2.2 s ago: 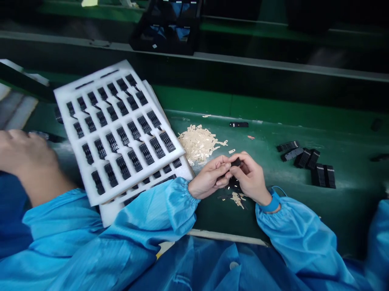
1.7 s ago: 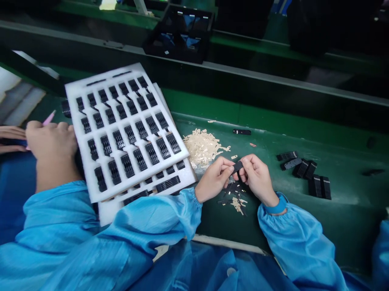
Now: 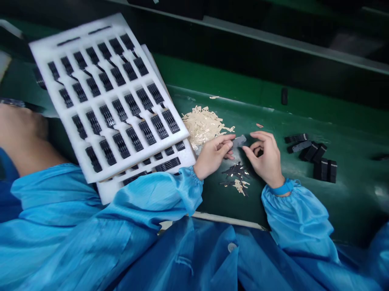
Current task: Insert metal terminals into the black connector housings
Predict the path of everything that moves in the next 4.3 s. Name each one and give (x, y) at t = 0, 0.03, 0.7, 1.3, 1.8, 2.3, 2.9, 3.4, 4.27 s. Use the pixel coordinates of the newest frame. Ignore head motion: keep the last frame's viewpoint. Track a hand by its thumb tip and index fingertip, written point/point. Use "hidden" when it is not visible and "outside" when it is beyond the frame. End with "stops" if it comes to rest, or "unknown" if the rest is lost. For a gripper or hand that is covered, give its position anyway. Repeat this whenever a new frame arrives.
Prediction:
black connector housing: (239, 141) (236, 139) (237, 147) (229, 144) (231, 149) (219, 137) (229, 146) (232, 150) hidden
small black and gold terminal strip: hidden hidden hidden (240, 151) (239, 152) (244, 143) (238, 152) (239, 156) hidden
left hand: (233, 143)/(236, 138) (232, 141)/(234, 137) (242, 148)/(240, 157) (238, 148)/(229, 154) (235, 152)/(229, 157) (229, 138)/(224, 147) (235, 152)/(233, 151) (235, 156)/(234, 155) unknown
right hand: (245, 150)/(246, 142) (245, 149)/(247, 141) (252, 151)/(253, 153) (244, 153)/(243, 151) (240, 152)/(239, 154) (249, 146)/(247, 147) (243, 152)/(243, 154) (242, 154)/(242, 158) (249, 144)/(244, 143)

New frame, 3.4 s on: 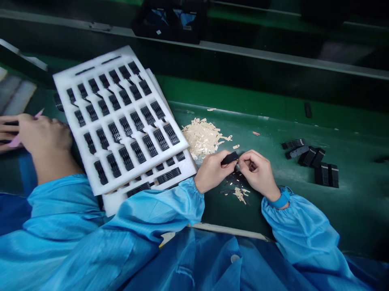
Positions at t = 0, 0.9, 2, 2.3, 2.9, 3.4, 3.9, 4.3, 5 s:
black connector housing: (230, 158) hidden (237, 157) stops
small black and gold terminal strip: (238, 164) hidden (243, 157) (243, 155) hidden hidden hidden hidden hidden
right hand: (241, 162)/(240, 166) (246, 152)/(242, 151) (242, 160)/(245, 162) stops

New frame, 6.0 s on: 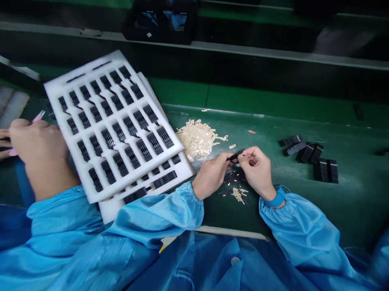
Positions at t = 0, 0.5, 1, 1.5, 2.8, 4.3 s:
black connector housing: (235, 156) (235, 156) (235, 157) (237, 160) (237, 159) (241, 168)
left hand: (229, 164)/(235, 158) (237, 163)/(237, 160) (235, 164)/(238, 161) (239, 166)/(236, 171) (236, 163)/(235, 168) (239, 170)/(237, 176)
right hand: (239, 157)/(243, 157) (241, 154)/(243, 156) (240, 154)/(243, 156) (243, 159)/(242, 156) (248, 152)/(249, 157) (250, 154)/(242, 165)

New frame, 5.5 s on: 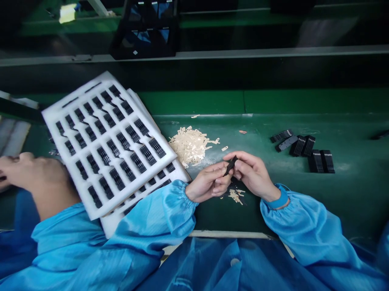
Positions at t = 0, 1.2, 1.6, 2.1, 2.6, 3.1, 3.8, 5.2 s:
black connector housing: (230, 165) (230, 163) (230, 163) (366, 100) stops
left hand: (228, 170)/(228, 175) (228, 166)/(228, 168) (228, 164)/(226, 166) (219, 156)/(226, 165) (218, 155)/(221, 158) (232, 191)/(228, 166) (247, 192)/(253, 178) (270, 146)/(281, 136)
right hand: (235, 163)/(226, 159) (231, 160)/(223, 152) (229, 161)/(222, 152) (242, 143)/(240, 133) unknown

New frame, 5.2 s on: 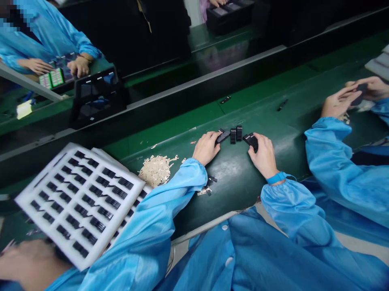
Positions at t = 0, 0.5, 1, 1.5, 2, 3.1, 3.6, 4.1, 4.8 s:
thin stack of black housings: (219, 133) (214, 159) (220, 163) (205, 162) (204, 151) hidden hidden hidden hidden
wide stack of black housings: (251, 141) (242, 158) (229, 160) (212, 161) (209, 157) (199, 152) (199, 152) (203, 156) (204, 160)
double stack of black housings: (236, 134) (236, 134) (236, 134) (236, 134) (236, 133) (241, 138) (238, 139) (230, 141) (205, 143)
left hand: (217, 145)/(221, 134) (214, 169)/(217, 157) (224, 174)/(220, 154) (217, 174)/(211, 151) (213, 163)/(212, 149) (227, 142)/(223, 139) (228, 145)/(226, 146) (206, 166)/(197, 147) (209, 166)/(195, 151)
right hand: (252, 147)/(253, 134) (241, 164)/(243, 150) (230, 170)/(230, 154) (223, 154)/(216, 147) (233, 141)/(242, 127) (259, 129)/(258, 116) (253, 131)/(254, 119) (228, 150)/(232, 133) (210, 156)/(201, 136)

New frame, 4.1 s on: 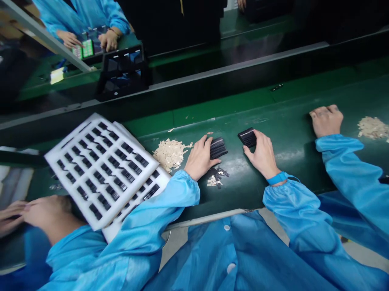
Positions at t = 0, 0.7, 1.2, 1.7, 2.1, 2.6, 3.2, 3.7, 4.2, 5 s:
double stack of black housings: (248, 138) (222, 136) (219, 135) (218, 132) (221, 130) stops
black connector housing: hidden hidden hidden hidden (214, 152) (217, 153) (211, 164) (215, 168) (215, 167) (198, 152)
left hand: (219, 159)/(214, 138) (222, 160)/(211, 142) (214, 156)/(210, 144) (213, 156)/(211, 147) (213, 154)/(212, 148) (205, 153)/(205, 151) (197, 152)/(196, 154) (198, 151)/(198, 154) (200, 152)/(199, 154) (202, 157)/(201, 155)
right hand: (245, 147)/(252, 130) (224, 150)/(219, 128) (225, 160)/(223, 128) (221, 156)/(218, 141) (223, 152)/(224, 152) (221, 151)/(224, 151) (214, 165)/(218, 165) (215, 171)/(222, 167) (215, 170)/(222, 166) (211, 170)/(215, 169)

